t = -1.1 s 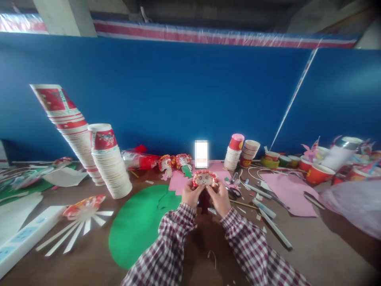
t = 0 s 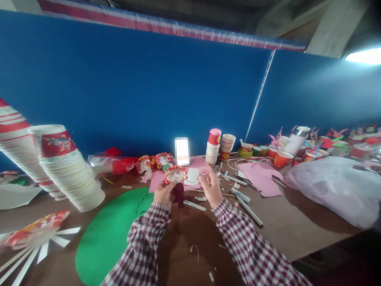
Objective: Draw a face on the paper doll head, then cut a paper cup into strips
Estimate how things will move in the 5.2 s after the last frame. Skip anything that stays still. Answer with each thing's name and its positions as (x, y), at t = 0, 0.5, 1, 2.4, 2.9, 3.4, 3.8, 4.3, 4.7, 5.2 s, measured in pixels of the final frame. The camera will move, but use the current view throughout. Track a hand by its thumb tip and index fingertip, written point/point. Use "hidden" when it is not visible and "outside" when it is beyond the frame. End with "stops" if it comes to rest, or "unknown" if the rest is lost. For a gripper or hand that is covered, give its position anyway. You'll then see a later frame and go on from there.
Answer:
paper doll with maroon body: (177, 179) (176, 182) (190, 189) (179, 218) (180, 217) (182, 216) (183, 215) (183, 214) stops
white marker with blue tip: (195, 206) (195, 206) hidden (193, 204) (198, 198) (199, 190) (204, 183) (204, 197) (204, 203) (203, 202)
left hand: (178, 180)/(174, 178) (175, 186)/(173, 183) (192, 195)/(189, 188) (181, 219)/(176, 207) (180, 219)/(171, 200) unknown
right hand: (199, 177)/(200, 173) (196, 194)/(194, 190) (194, 191)/(193, 195) (201, 210)/(200, 204) (205, 204)/(202, 201) (208, 194)/(204, 190) (208, 185)/(209, 183) (203, 191)/(203, 194) (194, 207)/(194, 208) (194, 204)/(193, 207)

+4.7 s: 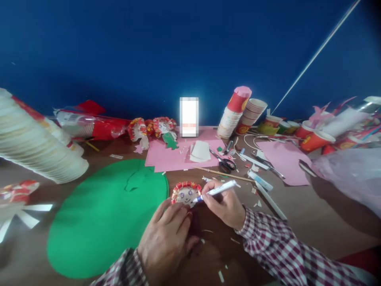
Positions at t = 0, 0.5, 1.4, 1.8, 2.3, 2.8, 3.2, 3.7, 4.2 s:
right hand: (204, 195)/(204, 196) (204, 192)/(202, 194) (201, 196)/(200, 195) (199, 199)/(196, 196) (200, 198)/(197, 196) (203, 193)/(202, 195) (202, 194)/(202, 195) (202, 195)/(201, 195) (200, 196)/(199, 197)

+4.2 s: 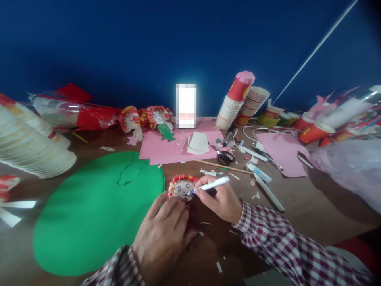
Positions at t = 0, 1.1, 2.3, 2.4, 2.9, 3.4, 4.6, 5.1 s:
white marker with blue tip: (210, 185) (214, 179) (207, 187) (207, 187) (207, 186) (212, 183) (209, 185) (222, 172)
right hand: (199, 190)/(196, 190) (203, 183)/(202, 185) (198, 191)/(196, 190) (197, 190)/(195, 190) (198, 191)/(195, 190) (200, 188)/(199, 188) (199, 189)/(198, 189) (212, 170)/(207, 166)

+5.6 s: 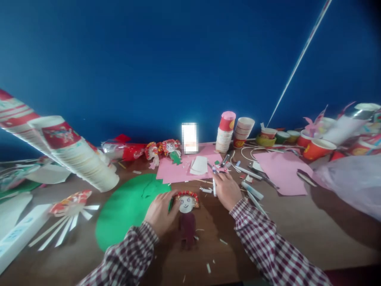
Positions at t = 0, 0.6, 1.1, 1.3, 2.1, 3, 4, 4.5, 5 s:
paper doll with maroon body: (187, 207) (179, 212) (162, 211) (159, 212) (172, 191) (157, 159) (150, 151) stops
left hand: (179, 202)/(177, 192) (172, 203)/(174, 196) (155, 203)/(157, 193) (155, 203)/(156, 194) (143, 178)/(155, 178) (150, 183)/(156, 183) (153, 186)/(159, 185) stops
right hand: (218, 181)/(210, 171) (216, 183)/(209, 174) (173, 216)/(174, 196) (162, 215)/(166, 198) (172, 199)/(173, 183) (158, 163)/(159, 155) (153, 153)/(153, 143) (161, 151)/(161, 144) (179, 150)/(176, 149)

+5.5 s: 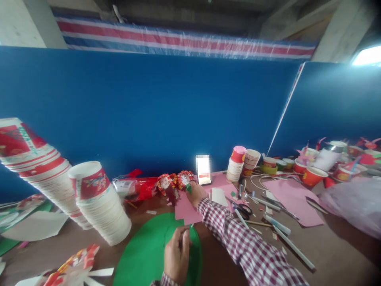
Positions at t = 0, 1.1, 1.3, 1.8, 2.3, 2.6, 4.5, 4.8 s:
paper doll with green body: (186, 181) (191, 178) (191, 177) (190, 178) (187, 182) (188, 183) (193, 185) (193, 185)
right hand: (188, 192)/(189, 185) (194, 181)/(194, 183) (195, 181)/(195, 182) (195, 181)/(195, 184) (190, 186)/(191, 186) (192, 189)/(193, 187) unknown

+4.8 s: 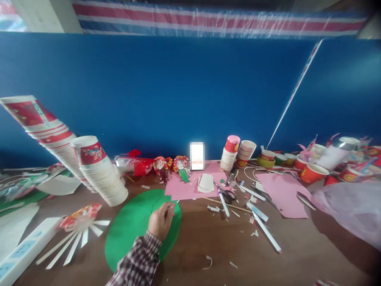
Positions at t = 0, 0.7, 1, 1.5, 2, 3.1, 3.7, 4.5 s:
white paper cup piece: (207, 183) (207, 183) (207, 183) (205, 181) (199, 184) (214, 187) (215, 179) (215, 179)
left hand: (173, 208)/(176, 207) (173, 209)/(175, 207) (174, 209)/(175, 207) (175, 211)/(176, 208) (176, 211)/(176, 207) (189, 205)/(189, 203) (192, 208)/(193, 206) (194, 210)/(195, 208)

